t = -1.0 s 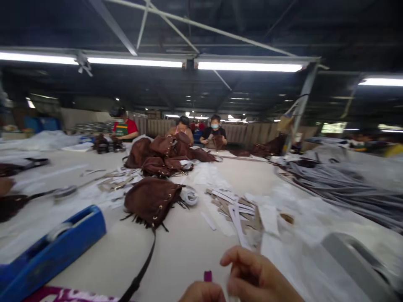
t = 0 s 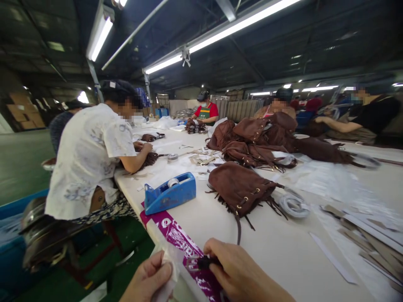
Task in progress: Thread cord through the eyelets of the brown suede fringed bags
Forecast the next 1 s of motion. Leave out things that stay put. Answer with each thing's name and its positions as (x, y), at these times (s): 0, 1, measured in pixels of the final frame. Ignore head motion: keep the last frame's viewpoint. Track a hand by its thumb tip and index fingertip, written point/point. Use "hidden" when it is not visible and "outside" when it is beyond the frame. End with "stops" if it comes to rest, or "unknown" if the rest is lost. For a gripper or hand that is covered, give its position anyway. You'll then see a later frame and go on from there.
brown suede bag strap: (204, 263) (214, 274)
translucent plastic sleeve: (167, 267) (203, 294)
left hand: (175, 261)/(177, 266) (206, 294)/(189, 300)
right hand: (216, 267)/(207, 262) (217, 270)/(225, 286)

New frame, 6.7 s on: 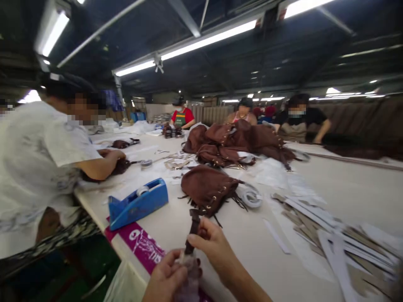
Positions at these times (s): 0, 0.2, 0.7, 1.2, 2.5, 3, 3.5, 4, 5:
brown suede bag strap: (193, 232) (192, 235) (193, 234) (195, 232) (191, 240) (189, 244) (190, 245) (195, 241) (205, 234)
translucent plastic sleeve: (189, 275) (185, 282) (184, 280) (187, 274) (191, 269) (189, 269) (187, 266) (196, 253) (204, 237)
left hand: (186, 267)/(186, 257) (189, 261)/(190, 254) (186, 257)/(188, 253) (187, 256)/(187, 247) (191, 253)/(190, 244) (188, 245)/(191, 239) (193, 229)/(187, 228) (194, 229)/(191, 222) (205, 232)/(209, 239)
right hand: (181, 238)/(188, 235) (189, 237)/(193, 232) (189, 236)/(193, 232) (192, 243)/(193, 234) (198, 253)/(197, 253) (195, 255)/(197, 262) (196, 254)/(199, 258) (199, 237)/(203, 242) (214, 214)/(214, 218)

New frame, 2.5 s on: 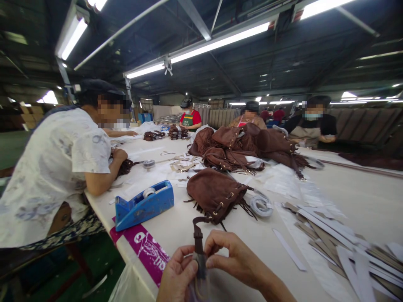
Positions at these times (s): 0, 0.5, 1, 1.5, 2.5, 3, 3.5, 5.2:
brown suede bag strap: (199, 247) (197, 251) (198, 253) (202, 248) (212, 242) (222, 266) (236, 253) (233, 214)
translucent plastic sleeve: (199, 279) (197, 278) (194, 274) (203, 261) (211, 245) (221, 260) (235, 251) (233, 213)
left hand: (199, 261)/(197, 251) (197, 252)/(198, 246) (201, 236)/(194, 233) (202, 236)/(198, 227) (212, 240)/(216, 248) (218, 231)/(229, 245) (234, 231)/(236, 243) (240, 216)/(239, 230)
right hand: (206, 262)/(205, 261) (202, 264)/(205, 271) (203, 262)/(207, 267) (206, 244)/(210, 250) (221, 220)/(221, 225) (233, 244)/(232, 252) (261, 296)/(249, 288) unknown

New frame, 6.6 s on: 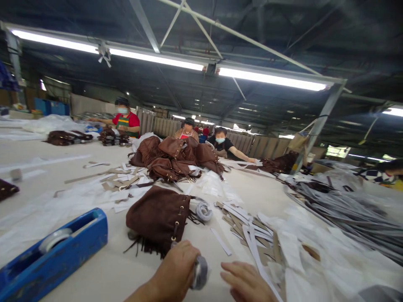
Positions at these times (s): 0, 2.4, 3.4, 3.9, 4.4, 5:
brown suede bag strap: (199, 273) hidden (153, 289) (155, 288) (153, 286) (152, 285)
translucent plastic sleeve: (200, 272) hidden (156, 281) (157, 280) (156, 278) (156, 276)
short cardboard strip: (221, 242) hidden outside (195, 295) (172, 290) outside

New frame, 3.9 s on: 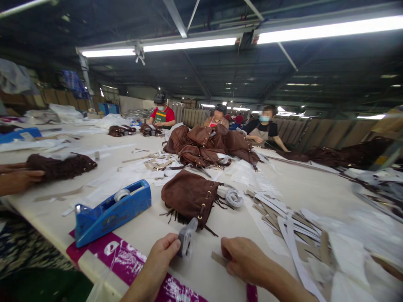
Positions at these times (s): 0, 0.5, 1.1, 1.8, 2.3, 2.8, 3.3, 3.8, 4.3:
brown suede bag strap: (185, 242) (184, 239) (183, 239) (184, 240) (184, 238) (181, 231) (173, 233) (173, 235) (168, 237)
translucent plastic sleeve: (187, 237) (186, 235) (186, 234) (187, 233) (186, 230) (183, 224) (177, 226) (175, 228) (170, 235)
short cardboard strip: (219, 259) (199, 246) (190, 252) (185, 251) (182, 250) (176, 236) (170, 238) (163, 233) (162, 231)
left hand: (183, 239)/(186, 245) (184, 236)/(184, 245) (183, 237)/(185, 241) (181, 242)/(184, 248) (176, 240)/(180, 247) (177, 234)/(178, 233) (168, 229)/(164, 239) (166, 234)/(166, 239) (166, 235)/(166, 241)
right hand: (235, 267)/(226, 260) (205, 253)/(206, 255) (194, 252)/(195, 257) (183, 246)/(185, 246) (182, 241)/(191, 240) (183, 231)/(191, 235) (176, 259)/(173, 240) (179, 248)/(172, 250) (177, 239)/(173, 245)

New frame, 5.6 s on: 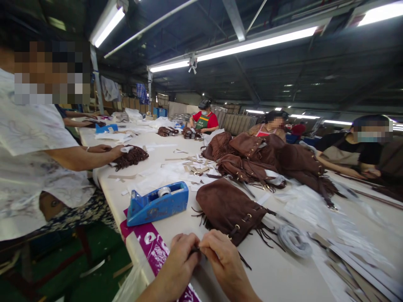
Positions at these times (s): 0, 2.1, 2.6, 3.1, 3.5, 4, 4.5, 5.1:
brown suede bag strap: (196, 250) hidden hidden (239, 271) (241, 274) (242, 275) (244, 280) (249, 279)
translucent plastic sleeve: hidden hidden hidden (245, 266) (247, 270) (249, 271) (250, 273) (254, 274)
short cardboard strip: hidden hidden hidden (234, 275) (236, 277) (237, 278) (237, 281) (241, 282)
piece of clear tape: hidden hidden hidden outside (241, 284) (240, 284) (239, 285) (243, 285)

